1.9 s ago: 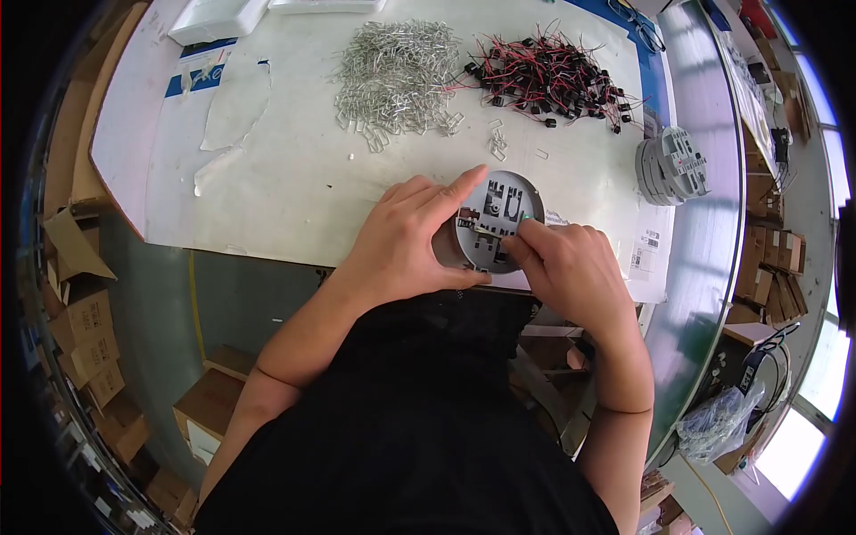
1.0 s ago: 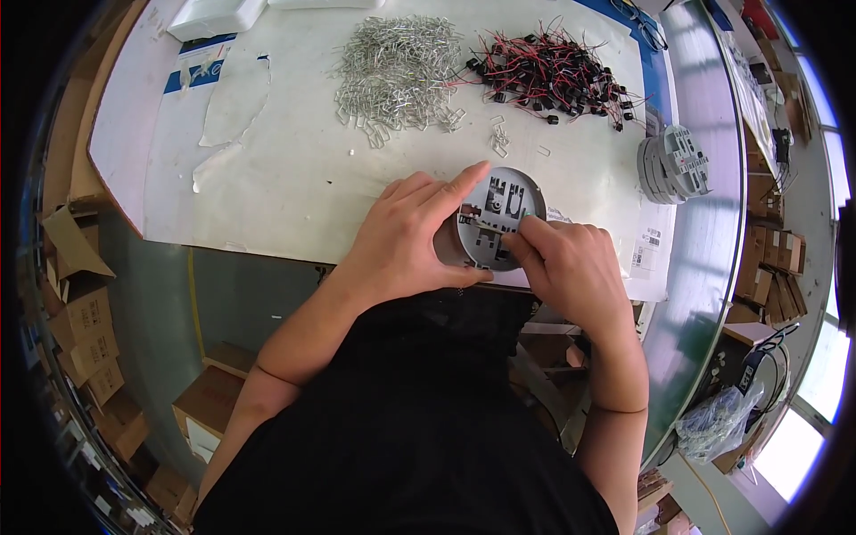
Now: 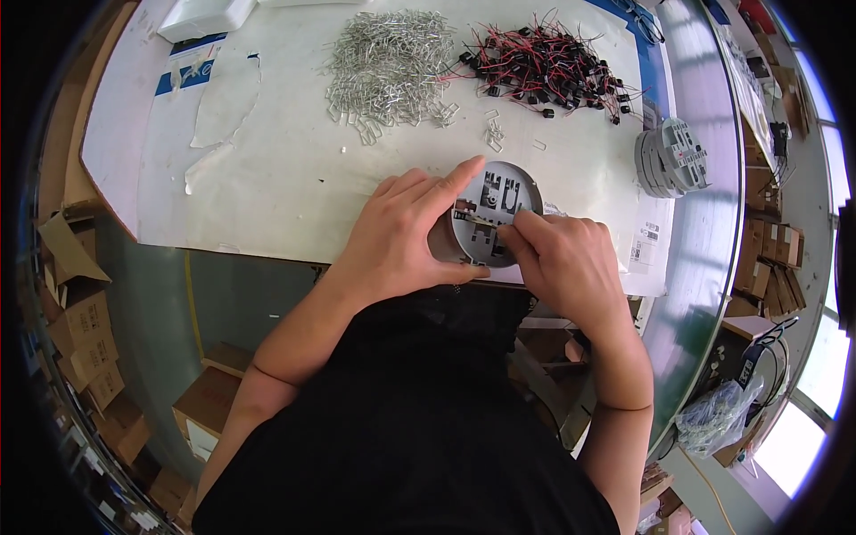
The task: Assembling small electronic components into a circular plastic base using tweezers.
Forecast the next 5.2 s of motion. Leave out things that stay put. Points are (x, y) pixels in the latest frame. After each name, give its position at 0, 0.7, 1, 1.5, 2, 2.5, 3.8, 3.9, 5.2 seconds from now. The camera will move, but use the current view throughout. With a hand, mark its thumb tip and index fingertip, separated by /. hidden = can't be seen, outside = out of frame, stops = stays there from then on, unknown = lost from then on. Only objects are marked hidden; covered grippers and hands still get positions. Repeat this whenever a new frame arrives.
round gray plastic base: (495, 214) (497, 216) (498, 216) (481, 213) (769, 250) (719, 359) stops
round gray plastic base: (683, 155) (683, 155) (683, 155) (683, 155) (683, 155) (683, 155) (479, 210) (480, 210) (471, 216)
thin metal tool with dark handle: (502, 227) (493, 229) (499, 228) (671, 250) (754, 266) hidden (563, 132) (560, 132) (520, 201)
small green cap: hidden hidden hidden hidden (437, 201) (407, 194) (466, 150) (463, 152) (456, 153)
left hand: (472, 269)/(484, 156) (478, 270)/(487, 157) (476, 273)/(487, 159) (432, 230)/(446, 166) (418, 200)/(448, 186) (408, 196)/(418, 173) (465, 261)/(489, 153) (465, 261)/(488, 154) (471, 261)/(479, 154)
right hand: (505, 231)/(529, 242) (502, 235)/(529, 246) (510, 240)/(537, 249) (470, 275)/(491, 229) (753, 250)/(759, 238) (723, 226)/(713, 237) (539, 149)/(549, 148) (539, 150)/(550, 149) (509, 196)/(506, 172)

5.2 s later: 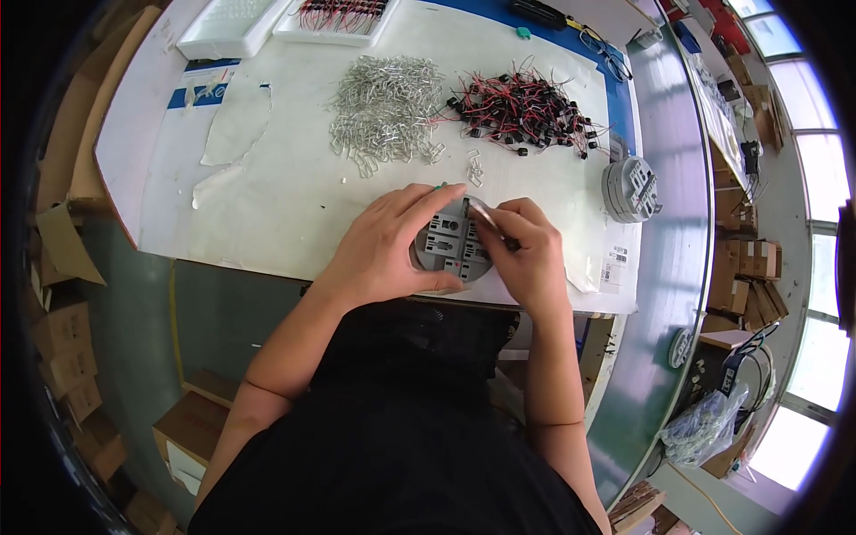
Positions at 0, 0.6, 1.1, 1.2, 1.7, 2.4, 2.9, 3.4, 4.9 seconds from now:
round gray plastic base: (455, 241) (477, 241) (477, 250) (476, 249) (474, 245) (474, 245) (474, 245) (474, 245) (463, 249)
thin metal tool with dark handle: (498, 230) (485, 240) (497, 256) (502, 243) (541, 176) (566, 297) (570, 309) (554, 306) (487, 270)
small green cap: (443, 186) (469, 207) (476, 213) (477, 215) (483, 221) stops
black buzzer with red wires: hidden hidden hidden hidden (528, 168) (515, 273) (527, 286) (495, 296) (484, 260)
left hand: (454, 284)/(462, 188) (454, 218)/(466, 187) (457, 231)/(469, 211) (460, 232)/(472, 209) (485, 231)/(489, 195) (495, 273)/(499, 264) (493, 281)/(497, 277) (483, 298)/(483, 293) (464, 266)/(465, 248)
right hand: (487, 226)/(485, 205) (479, 244)/(486, 225) (490, 247)/(501, 226) (502, 234)/(511, 212) (526, 180)/(535, 165) (505, 283)/(518, 271) (515, 285)/(526, 274) (490, 300)/(500, 287) (497, 273)/(498, 263)

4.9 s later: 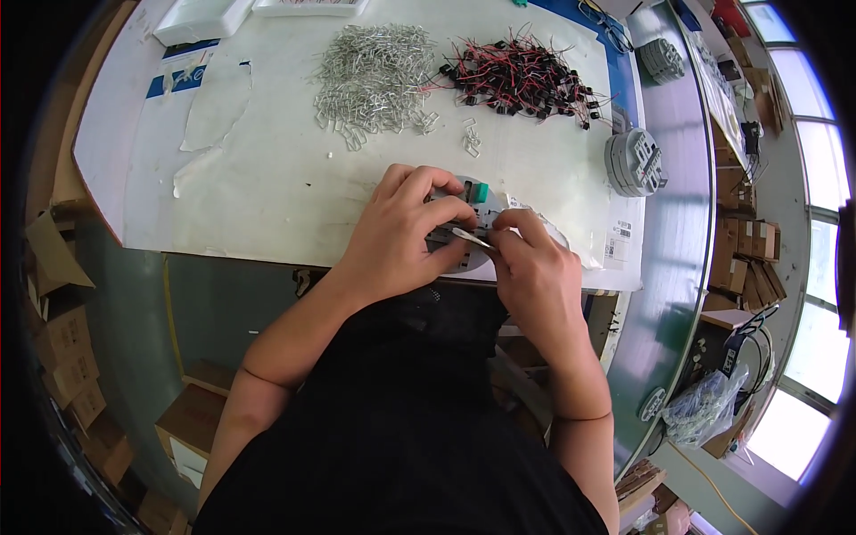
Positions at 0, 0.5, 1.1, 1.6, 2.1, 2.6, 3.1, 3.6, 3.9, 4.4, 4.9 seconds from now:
round gray plastic base: (460, 225) (463, 227) (464, 221) (464, 221) (464, 221) (464, 221) (464, 226) (464, 228) (464, 227) (492, 220) (481, 219)
thin metal tool with dark handle: (487, 246) (580, 251) (559, 273) (573, 270) (574, 273) (568, 293) (514, 262) (579, 259) (546, 262) (611, 259) (520, 239)
black buzzer with red wires: (483, 235) (489, 244) (512, 247) (526, 272) (533, 266) (513, 259) (490, 241) (491, 245) (490, 247) hidden hidden
left hand: (462, 243)/(463, 223) (462, 241)/(465, 226) (481, 252)/(473, 235) (503, 267)/(504, 250) (508, 277)/(504, 263) (495, 256)/(488, 250) (468, 238)/(461, 228) (473, 234)/(467, 193) (474, 237)/(467, 184) (467, 261)/(517, 180) (443, 268)/(464, 160)
right hand: (497, 250)/(498, 239) (513, 242)/(522, 232) (502, 265)/(517, 241) (529, 289)/(524, 258) (537, 279)/(527, 256) (505, 267)/(518, 252) (500, 252)/(493, 239) (572, 236)/(534, 240) (578, 250)/(517, 248) (664, 249)/(592, 252) (530, 244)/(532, 248)

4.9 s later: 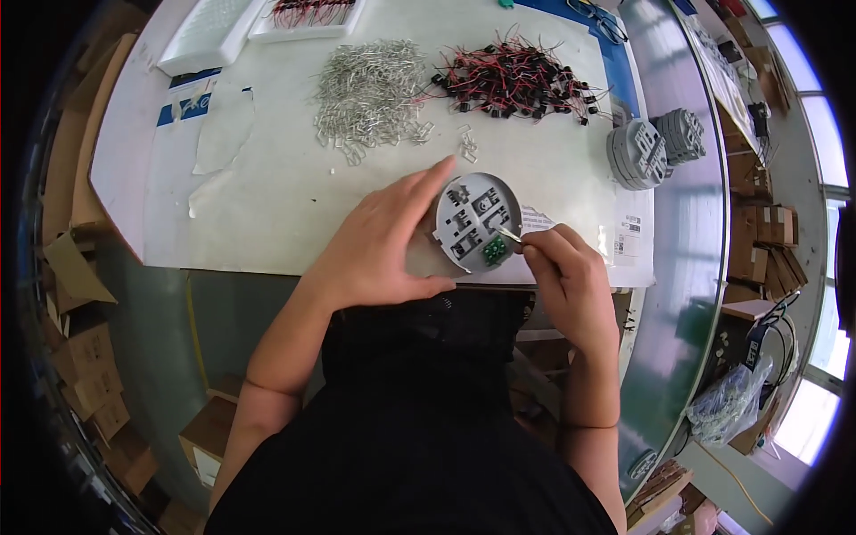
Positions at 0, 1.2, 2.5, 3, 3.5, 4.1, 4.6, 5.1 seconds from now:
round gray plastic base: (477, 222) (472, 218) (474, 214) (648, 265) (710, 281) (714, 324) stops
round gray plastic base: (687, 135) (687, 135) (687, 135) (687, 135) (687, 135) (727, 255) (645, 223) (632, 212)
stack of round gray bases: (678, 138) (678, 138) (678, 138) (678, 138) (678, 138) (725, 263) (638, 228) (624, 209)
thin metal tool with dark handle: (522, 241) (479, 236) (487, 231) (578, 322) (628, 299) (654, 285) (629, 214) (707, 281)
small green cap: hidden hidden hidden hidden (658, 255) (634, 257) (609, 259) (550, 282)
left hand: (447, 273)/(456, 166) (476, 284)/(467, 169) (467, 277)/(450, 163) (454, 242)/(484, 216) (657, 241)/(653, 234) (702, 239)/(692, 236) (598, 253)/(597, 248) (541, 266)/(546, 260)
right hand: (532, 245)/(535, 248) (486, 240)/(511, 255) (491, 243)/(510, 238) (583, 276)/(621, 248) (711, 272)/(713, 277) (688, 245)/(675, 240) (614, 212)/(622, 188) (695, 255)/(693, 256)

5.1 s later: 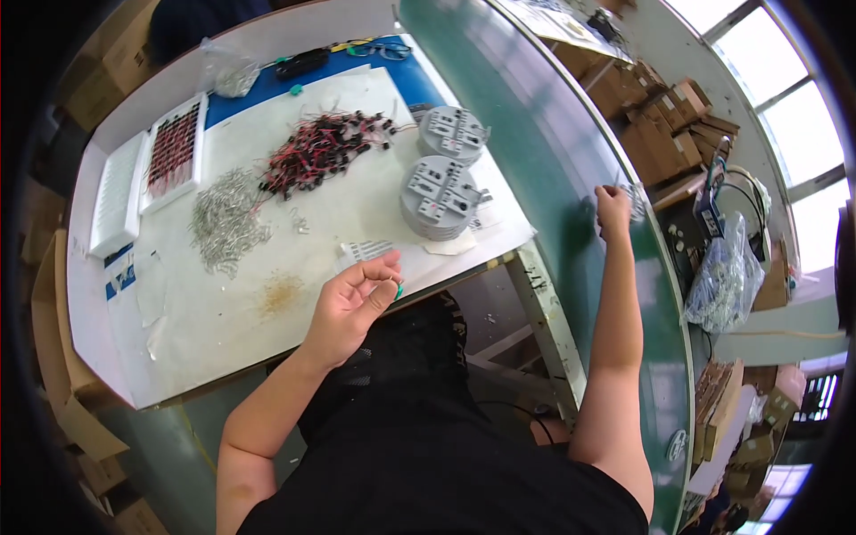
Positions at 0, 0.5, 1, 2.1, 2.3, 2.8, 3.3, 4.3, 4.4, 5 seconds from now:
round gray plastic base: (443, 191) (452, 181) (302, 288) (287, 297) (286, 297) (290, 295) (293, 294) (301, 293) (302, 293) (313, 294)
thin metal tool with dark handle: (615, 191) (508, 155) (347, 239) (317, 217) (316, 222) (326, 224) (324, 215) (328, 234) (328, 234) (340, 225)
small green cap: (397, 292) (464, 238) (253, 297) (281, 275) (281, 275) (282, 270) (284, 264) (281, 263) (278, 266) (303, 266)
left hand: (388, 283)/(394, 276) (457, 226)/(463, 222) (264, 306)/(252, 277) (318, 319)/(276, 259) (317, 317)/(275, 258) unknown
right hand: (587, 179)/(589, 181) (494, 165)/(497, 154) (348, 241)/(343, 227) (318, 237)/(325, 228) (320, 235)/(326, 226) (319, 253)/(320, 236) (315, 248)/(326, 237) (315, 256)/(333, 257) (315, 254)/(333, 256) (322, 228)/(332, 231)

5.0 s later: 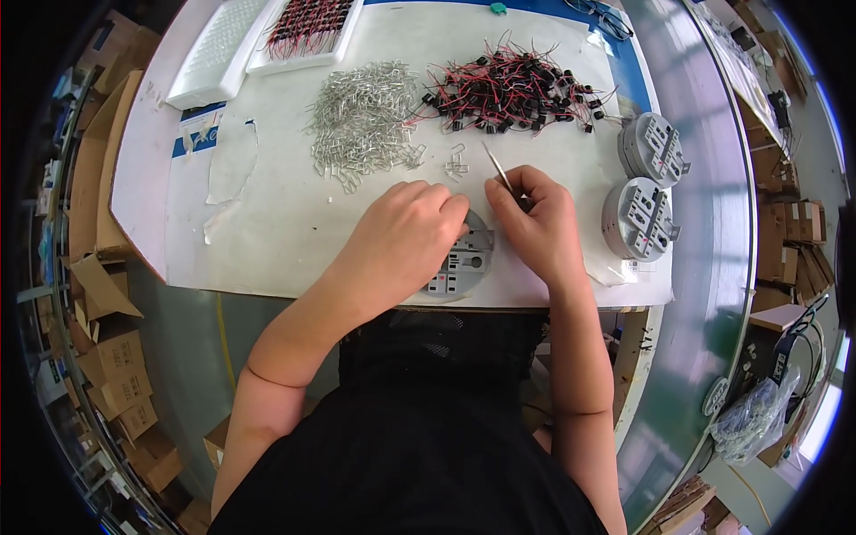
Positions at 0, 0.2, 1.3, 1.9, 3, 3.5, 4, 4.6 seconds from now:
round gray plastic base: (449, 253) (452, 253) (462, 258) (462, 253) (464, 258) (434, 263) (473, 249) (469, 248)
thin metal tool with dark handle: (511, 189) (556, 112) (565, 271) (496, 274) (585, 268) (552, 266) (489, 254) (485, 255)
small green cap: (451, 215) (461, 219) (473, 218) (473, 218) (479, 221) hidden hidden hidden
black buzzer with red wires: hidden (550, 123) (513, 260) (487, 263) (495, 270) hidden hidden hidden
left hand: (459, 233)/(465, 206) (464, 236)/(468, 206) (493, 270)/(497, 252) (469, 272)/(471, 260) (486, 281)/(504, 204) (449, 311)/(432, 206) (474, 306)/(450, 194) (475, 304)/(448, 194)
right hand: (491, 183)/(497, 188) (540, 132)/(546, 121) (503, 271)/(514, 252) (507, 274)/(498, 258) (642, 249)/(572, 266) (540, 271)/(545, 285) (491, 259)/(525, 277) (481, 259)/(512, 276)

